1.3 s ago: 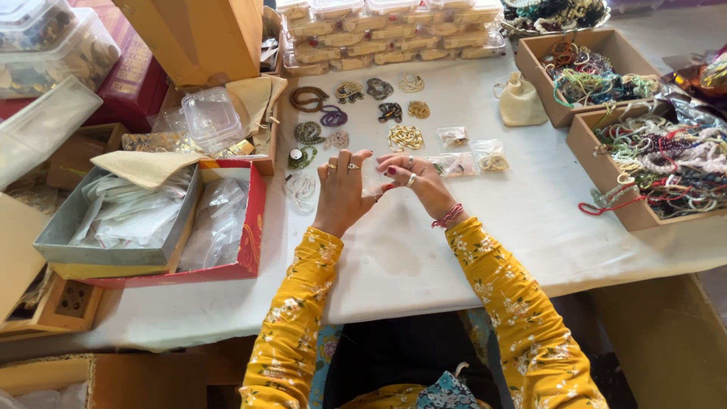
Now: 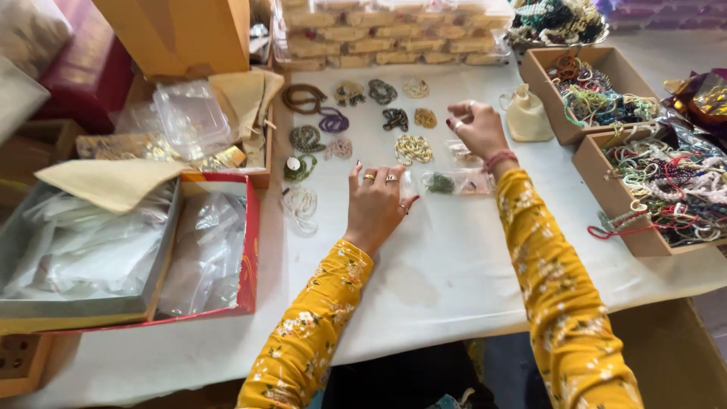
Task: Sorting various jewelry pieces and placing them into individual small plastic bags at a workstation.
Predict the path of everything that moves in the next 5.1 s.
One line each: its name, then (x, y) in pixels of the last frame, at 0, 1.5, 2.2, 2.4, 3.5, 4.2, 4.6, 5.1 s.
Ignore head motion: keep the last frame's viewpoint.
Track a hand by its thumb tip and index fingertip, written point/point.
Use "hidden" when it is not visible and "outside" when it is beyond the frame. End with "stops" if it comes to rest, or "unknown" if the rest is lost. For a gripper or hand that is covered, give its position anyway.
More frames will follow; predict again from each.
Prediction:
amber bead strand: (425, 118) hidden (397, 192) (388, 186) (391, 187) (398, 193) (398, 190) (397, 180)
left hand: (418, 196)/(401, 164) (420, 194)/(397, 163) (426, 205)/(403, 159) (421, 196)/(393, 154) (417, 198)/(394, 149) (401, 183)/(389, 159) (387, 175)/(399, 174) (389, 173)/(396, 171)
right hand: (448, 119)/(449, 108) (417, 175)/(412, 161) (417, 169)/(412, 160) (417, 172)/(411, 160) (410, 174)/(412, 167) (417, 180)/(411, 162) (417, 174)/(416, 165) (419, 167)/(421, 151)

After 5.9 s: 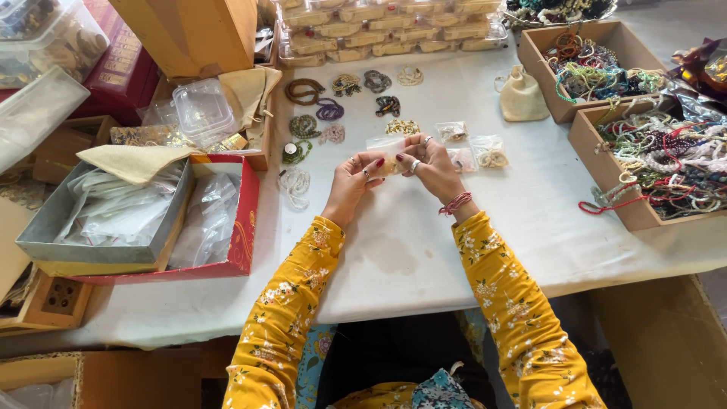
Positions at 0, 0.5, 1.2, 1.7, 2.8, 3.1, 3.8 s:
small clear zip bag: (386, 156) (384, 170) (382, 162) (386, 173) (387, 165) stops
left hand: (378, 161)/(382, 157) (378, 160)/(378, 160) (379, 169)/(381, 150) (374, 164)/(373, 159) (269, 142)/(260, 124) (252, 143)/(251, 140) (331, 152)/(338, 133)
right hand: (401, 155)/(403, 149) (394, 158)/(393, 155) (395, 168)/(387, 155) (397, 162)/(393, 156) (387, 171)/(387, 161) (391, 171)/(389, 162) (372, 177)/(378, 142)

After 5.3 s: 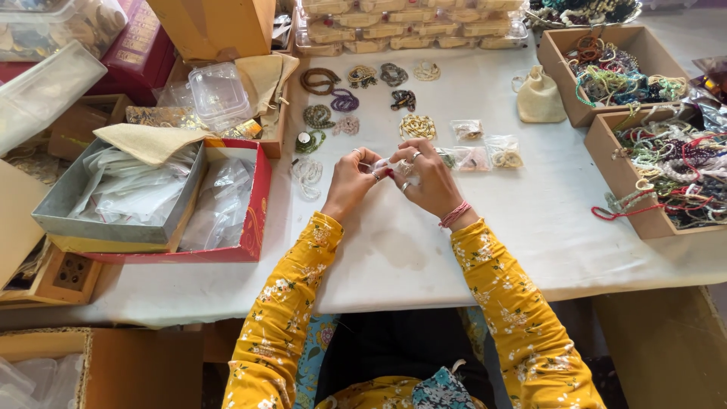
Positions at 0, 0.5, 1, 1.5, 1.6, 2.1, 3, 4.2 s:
white bead strand: (307, 177) (307, 177) (307, 177) (307, 177) (307, 177) (307, 177) hidden (399, 166)
small clear zip bag: (384, 168) (389, 158) (386, 153) (392, 167) (390, 168) (393, 168) (290, 120) (396, 176)
left hand: (388, 169)/(381, 165) (378, 156)/(381, 153) (370, 146)/(379, 143) (398, 188)/(396, 149) (399, 192)/(395, 152) (400, 189)/(397, 146) (316, 121)/(273, 101) (411, 189)/(390, 150)
right hand: (394, 172)/(396, 161) (392, 169)/(396, 165) (397, 162)/(396, 164) (397, 172)/(391, 171) (401, 169)/(394, 168) (402, 176)/(392, 168) (336, 195)/(321, 191) (408, 162)/(409, 153)

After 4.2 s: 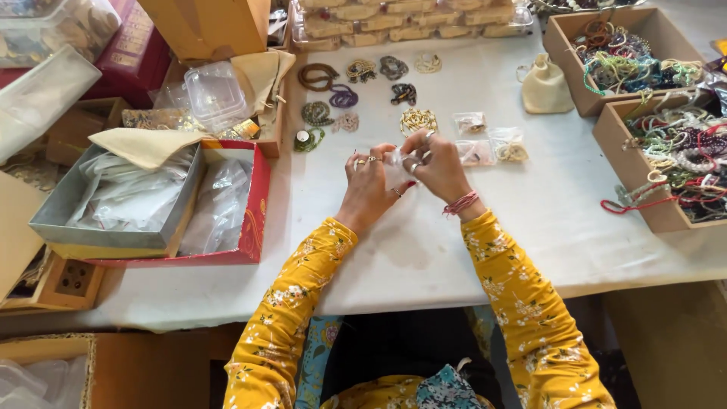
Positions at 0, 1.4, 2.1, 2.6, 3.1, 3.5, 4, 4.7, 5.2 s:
white bead strand: (396, 162) (383, 154) (391, 172) (391, 166) (388, 164) (393, 174) (395, 187) (386, 183) (385, 187)
small clear zip bag: (394, 173) (380, 162) (392, 172) (395, 162) (388, 162) (397, 167) (397, 181) (388, 177) (388, 181)
left hand: (410, 185)/(388, 146) (395, 161)/(380, 137) (413, 185)/(391, 140) (400, 174)/(392, 148) (390, 166)/(384, 151) (396, 173)/(400, 160) (394, 167)/(409, 168) (388, 161)/(402, 158) (391, 165)/(404, 160)
right hand: (406, 158)/(407, 149) (397, 173)/(392, 160) (406, 164)/(402, 154) (417, 161)/(406, 144) (416, 166)/(403, 146) (424, 160)/(411, 142) (411, 170)/(405, 160) (409, 170)/(407, 156) (398, 178)/(403, 166)

